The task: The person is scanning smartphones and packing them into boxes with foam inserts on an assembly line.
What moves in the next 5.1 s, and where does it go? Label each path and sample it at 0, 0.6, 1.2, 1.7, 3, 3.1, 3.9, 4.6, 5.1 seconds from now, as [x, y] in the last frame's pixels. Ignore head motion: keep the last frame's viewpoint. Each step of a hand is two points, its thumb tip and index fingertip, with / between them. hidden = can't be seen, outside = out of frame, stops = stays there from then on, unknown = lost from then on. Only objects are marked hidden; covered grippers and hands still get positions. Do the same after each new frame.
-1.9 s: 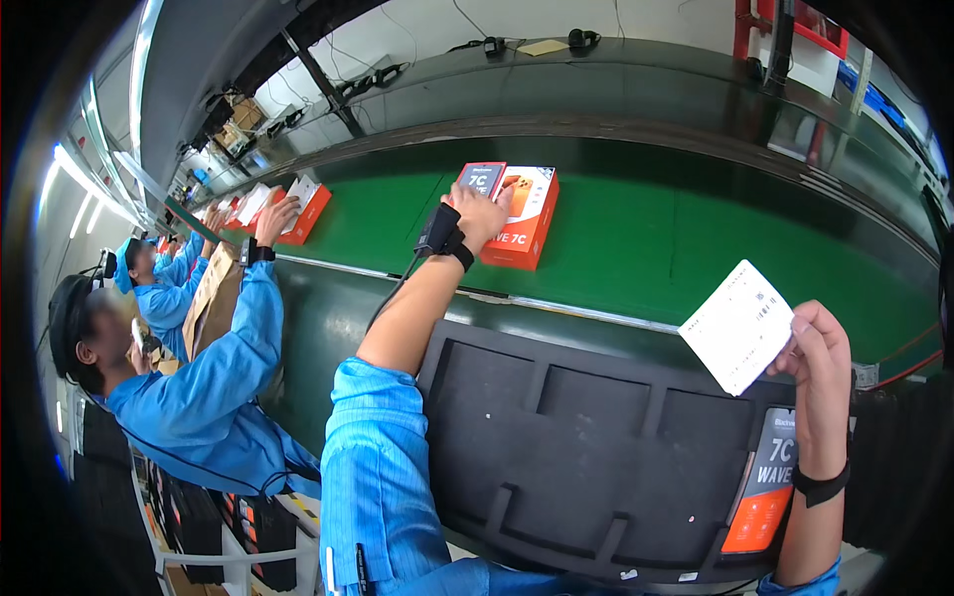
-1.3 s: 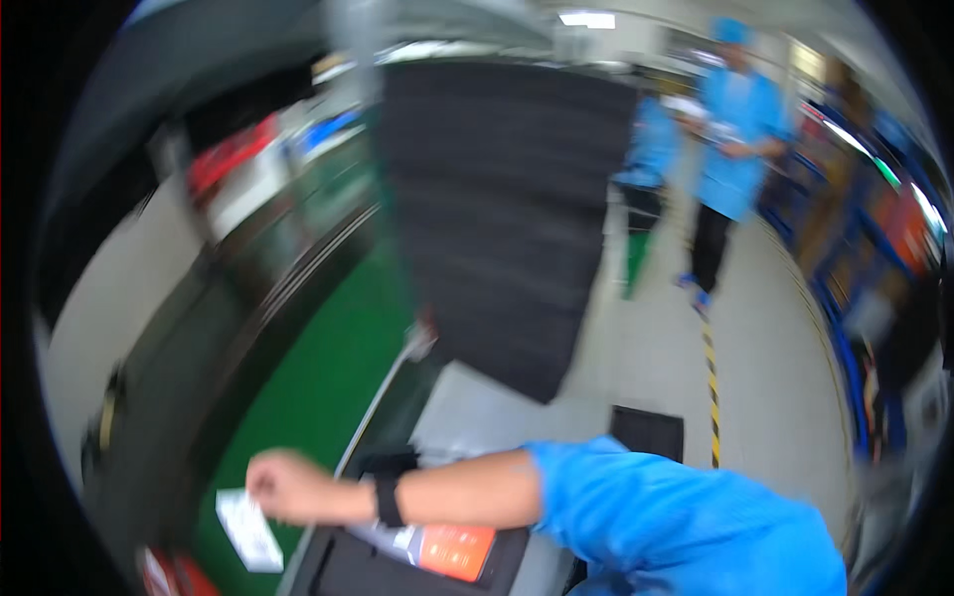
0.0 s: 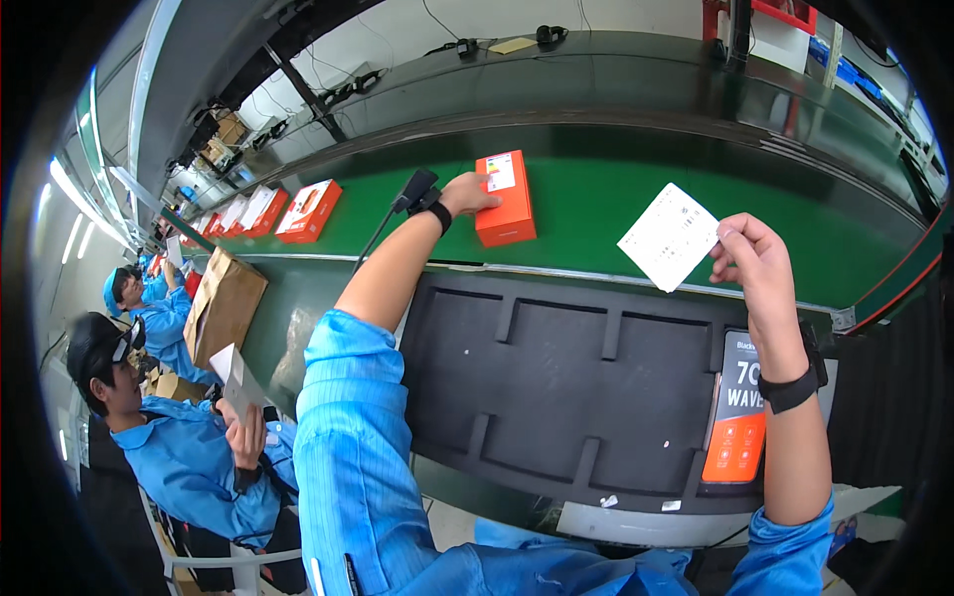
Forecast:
orange phone box with printed lid: [505, 197] [543, 199] stops
orange phone box with printed lid: hidden hidden hidden hidden [357, 214] [357, 214] [357, 214] [357, 214] [376, 176]
7C Wave smartphone: [739, 407] [739, 407] [739, 407] [755, 423] [581, 261] [559, 259] [340, 193] [351, 204] [330, 205]
white barcode label: [669, 237] [463, 212] [566, 218] stops
white barcode label: hidden hidden hidden hidden [686, 191] [695, 185] [670, 263] [650, 264] [633, 255]
left hand: [507, 206]/[493, 176] [464, 207]/[475, 205] [524, 184]/[533, 183] [745, 410]/[744, 421] [573, 237]/[594, 234] [559, 241]/[574, 234] [324, 190]/[334, 179] [352, 198]/[340, 201] [383, 196]/[368, 168]
right hand: [725, 230]/[716, 236] [672, 240]/[661, 238] [745, 229]/[734, 224] [767, 229]/[757, 224] [694, 189]/[683, 182] [706, 191]/[694, 183] [667, 244]/[668, 246] [653, 240]/[658, 246] [625, 231]/[627, 230]

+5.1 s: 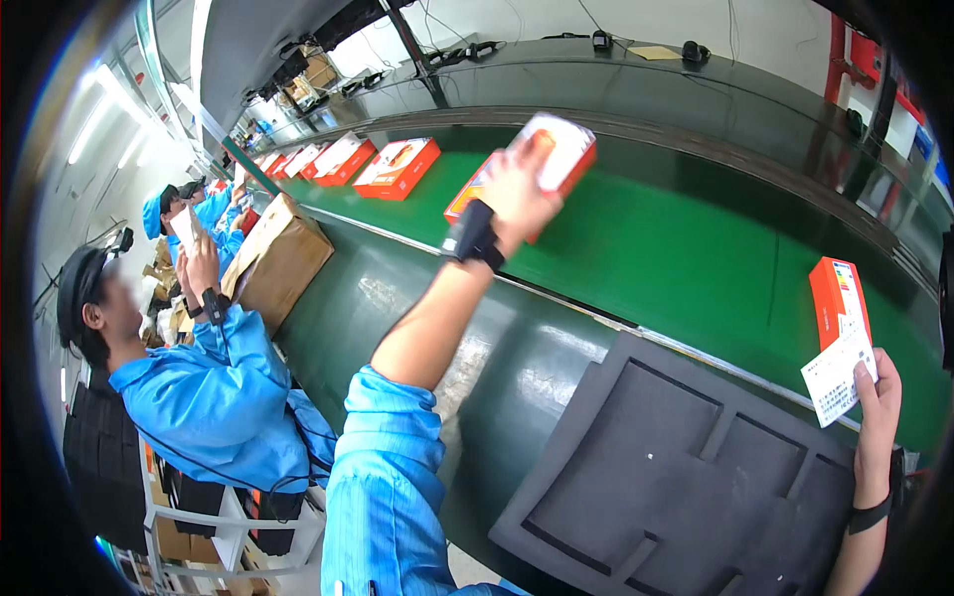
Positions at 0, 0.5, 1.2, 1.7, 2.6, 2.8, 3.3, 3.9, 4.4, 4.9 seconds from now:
orange phone box with printed lid: [549, 161] [497, 169] [498, 195] [755, 312] stops
orange box base: [467, 198] [467, 198] [486, 232] hidden hidden hidden hidden hidden hidden hidden
white barcode label: [839, 374] [817, 374] [785, 351] [739, 315] [603, 201] stops
black foam tray: [678, 477] [678, 477] [678, 477] [678, 477] [678, 477] [649, 496] [649, 531] hidden outside outside
left hand: [556, 192]/[542, 148] [497, 184]/[484, 148] [501, 197]/[491, 170] [684, 227]/[687, 212] [523, 258]/[530, 243] [505, 340]/[510, 311] [474, 309]/[480, 298] [466, 324]/[473, 304] [393, 352]/[394, 336] [350, 374]/[367, 358]
right hand: [861, 363]/[855, 358] [844, 364]/[840, 350] [811, 351]/[807, 346] [792, 346]/[783, 344] [738, 389]/[734, 365] [710, 438]/[731, 403] [762, 509]/[774, 471] unknown

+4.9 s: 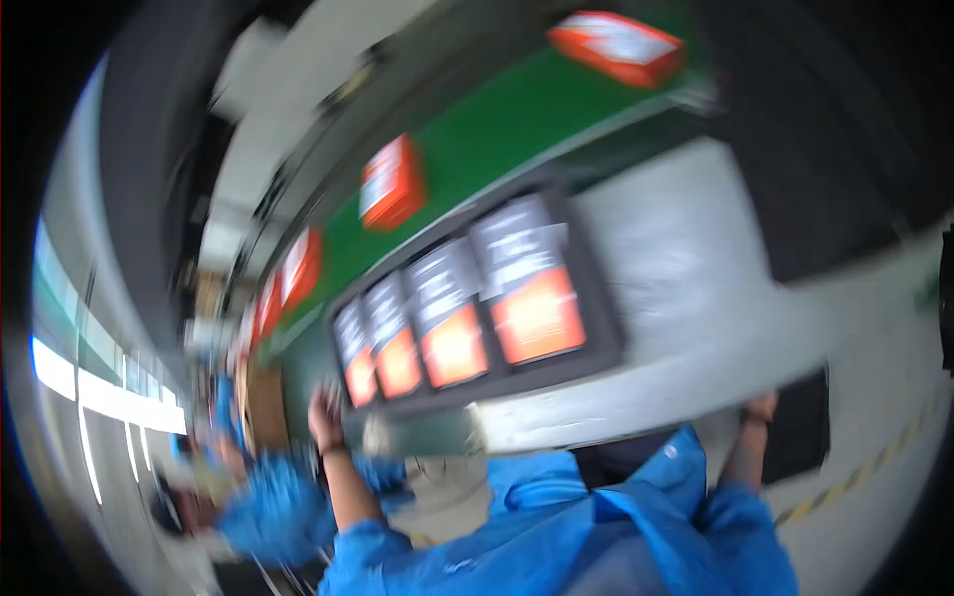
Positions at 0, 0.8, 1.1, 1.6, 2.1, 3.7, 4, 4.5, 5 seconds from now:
orange phone box with printed lid: [301, 265] [301, 265] [301, 265] [301, 265] [301, 265] [301, 265] [367, 210] [313, 242] [312, 241]
orange box base: hidden hidden [292, 271] [292, 271] [292, 271] [315, 259] [297, 269] stops
7C Wave smartphone: [355, 353] [378, 324] [308, 356] [296, 282] [309, 247] [317, 239] [308, 255] hidden hidden
white barcode label: hidden hidden [360, 340] [397, 335] [364, 263] [336, 269] [332, 267] [328, 278] [318, 302]
left hand: [318, 392]/[326, 380] [401, 332]/[362, 335] [307, 361]/[316, 345] [310, 281]/[303, 285] [319, 247]/[302, 255] [326, 228]/[316, 224] [370, 208]/[352, 190] [321, 241]/[303, 234] [325, 231]/[310, 223]
right hand: [773, 377]/[762, 365] [311, 298]/[317, 296] [369, 332]/[355, 317] [389, 329]/[389, 320] [347, 266]/[358, 250] [327, 270]/[349, 260] [322, 264]/[336, 257] [321, 275]/[327, 260] [320, 297]/[328, 291]

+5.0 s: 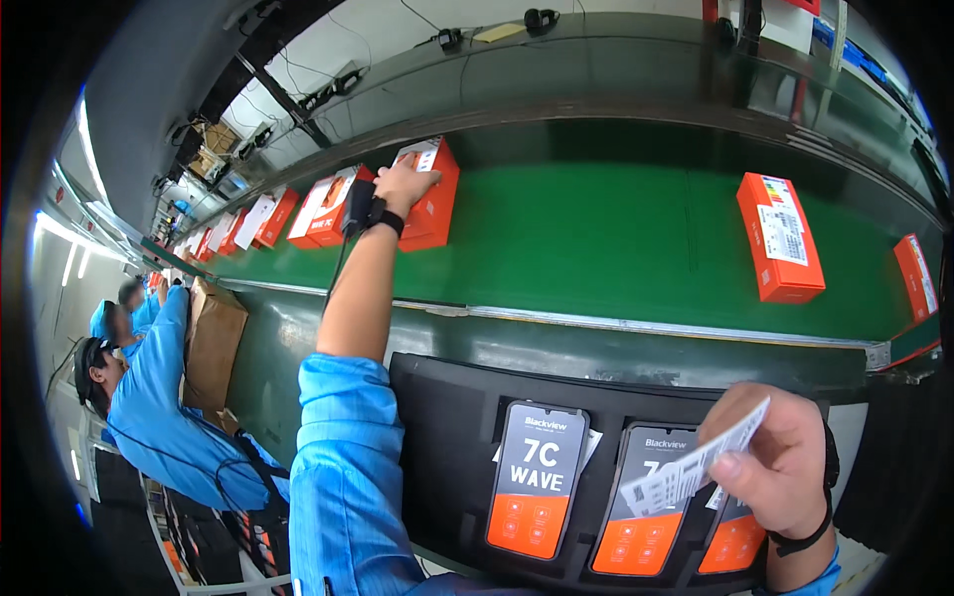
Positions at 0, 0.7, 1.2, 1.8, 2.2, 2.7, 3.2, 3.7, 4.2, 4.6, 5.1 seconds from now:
orange phone box with printed lid: [426, 186] [465, 232] stops
orange phone box with printed lid: [338, 206] [338, 206] [338, 206] [338, 206] [338, 206] [338, 206] [338, 206] [338, 206] [338, 206] [338, 206] [383, 197]
orange box base: hidden hidden hidden [318, 225] [318, 225] [318, 225] [318, 225] [318, 225] [318, 225] [349, 207] [365, 216]
7C Wave smartphone: [537, 480] [537, 480] [537, 480] [537, 480] [435, 479] [336, 468] [257, 450] [300, 210] [337, 200] [355, 193] [357, 201]
white barcode label: [695, 462] [635, 356] [482, 191] [456, 237] stops
white barcode label: hidden hidden hidden hidden hidden [478, 377] [490, 427] [440, 440] [417, 444] stops
left hand: [441, 181]/[415, 152] [401, 173]/[410, 172] [466, 205]/[467, 208] [468, 474]/[423, 415] [486, 460]/[433, 399] [385, 443]/[408, 420] [311, 443]/[334, 393] [323, 218]/[303, 210] [351, 201]/[336, 202] [378, 191]/[358, 186] [433, 198]/[407, 173]
right hand: [711, 457]/[712, 440] [666, 342]/[651, 336] [619, 314]/[618, 303] [583, 315]/[581, 307] [548, 381]/[540, 376] [476, 423]/[483, 376] [473, 453]/[476, 430] [429, 447]/[449, 438] [412, 444]/[424, 439] stops

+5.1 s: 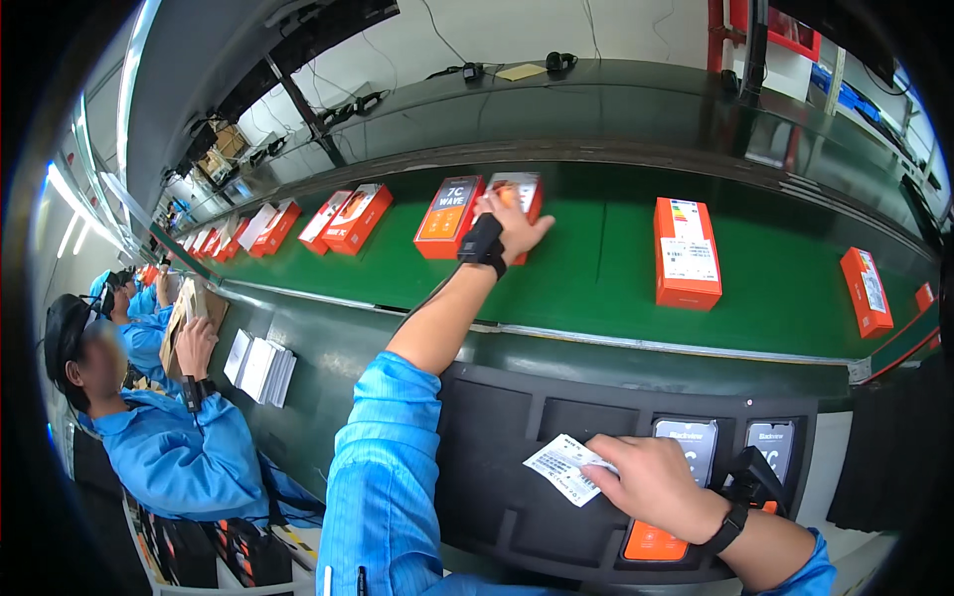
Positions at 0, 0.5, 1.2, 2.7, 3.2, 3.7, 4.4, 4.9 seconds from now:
orange phone box with printed lid: [516, 206] [466, 179] [506, 199] [576, 252] stops
orange box base: [447, 223] [447, 223] [483, 241] hidden hidden hidden hidden hidden
7C Wave smartphone: [671, 489] [671, 489] [671, 489] [671, 489] [671, 489] [642, 484] [512, 389] [425, 233]
white barcode label: [569, 468] [567, 471] [576, 470] [525, 229] [595, 254] stops
white barcode label: hidden hidden hidden hidden hidden [610, 438] [629, 441] [615, 467]
left hand: [536, 219]/[506, 188] [469, 183]/[457, 162] [496, 205]/[488, 173] [503, 236]/[498, 228] [544, 251]/[550, 258] [611, 481]/[611, 480] [492, 364]/[526, 354] [403, 222]/[416, 211]
right hand: [590, 470]/[598, 460] [584, 470]/[591, 457] [586, 471]/[595, 464] [678, 322]/[673, 307] [686, 312]/[681, 306] [667, 338]/[664, 336] [660, 408]/[660, 386] [648, 477]/[639, 443]

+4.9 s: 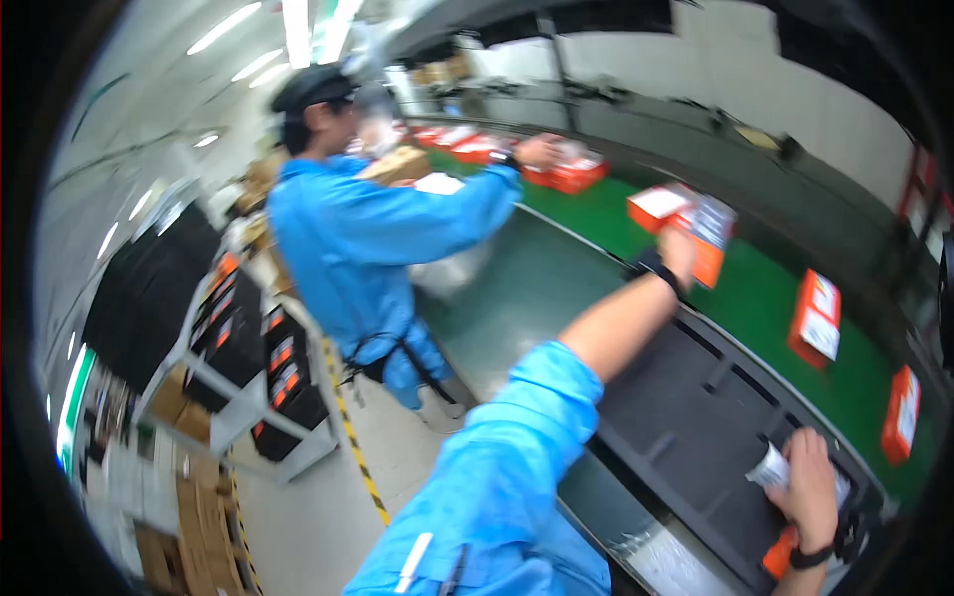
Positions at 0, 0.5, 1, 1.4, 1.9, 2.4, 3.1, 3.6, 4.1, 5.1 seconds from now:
orange phone box with printed lid: [691, 220] [691, 220] [691, 220] [691, 220] [742, 226] [685, 192] [682, 201] [676, 210] [690, 231] [690, 231]
orange box base: [659, 207] [659, 207] [659, 207] [682, 213] [688, 211] [688, 211] [681, 218] hidden hidden hidden
7C Wave smartphone: [707, 241] [679, 185] [660, 200] [682, 205] [675, 203] hidden hidden hidden hidden hidden
white barcode label: [771, 469] [731, 452] [715, 419] [713, 406] [691, 402] [686, 372] [661, 343] [665, 329] [706, 308] [692, 239]
left hand: [681, 223]/[693, 220] [659, 172]/[657, 172] [649, 187]/[636, 186] [699, 221]/[666, 199] [730, 254]/[736, 217] [687, 205]/[677, 182] [690, 211]/[678, 188] [674, 197]/[681, 203] [705, 267]/[706, 281] [674, 405]/[677, 412]
right hand: [777, 492]/[792, 457] [747, 463]/[755, 455] [724, 434]/[728, 427] [724, 425]/[728, 418] [691, 416]/[698, 410] [694, 393]/[700, 389] [671, 371]/[674, 368] [676, 342]/[679, 333] [722, 300]/[727, 304] [777, 297]/[774, 300]

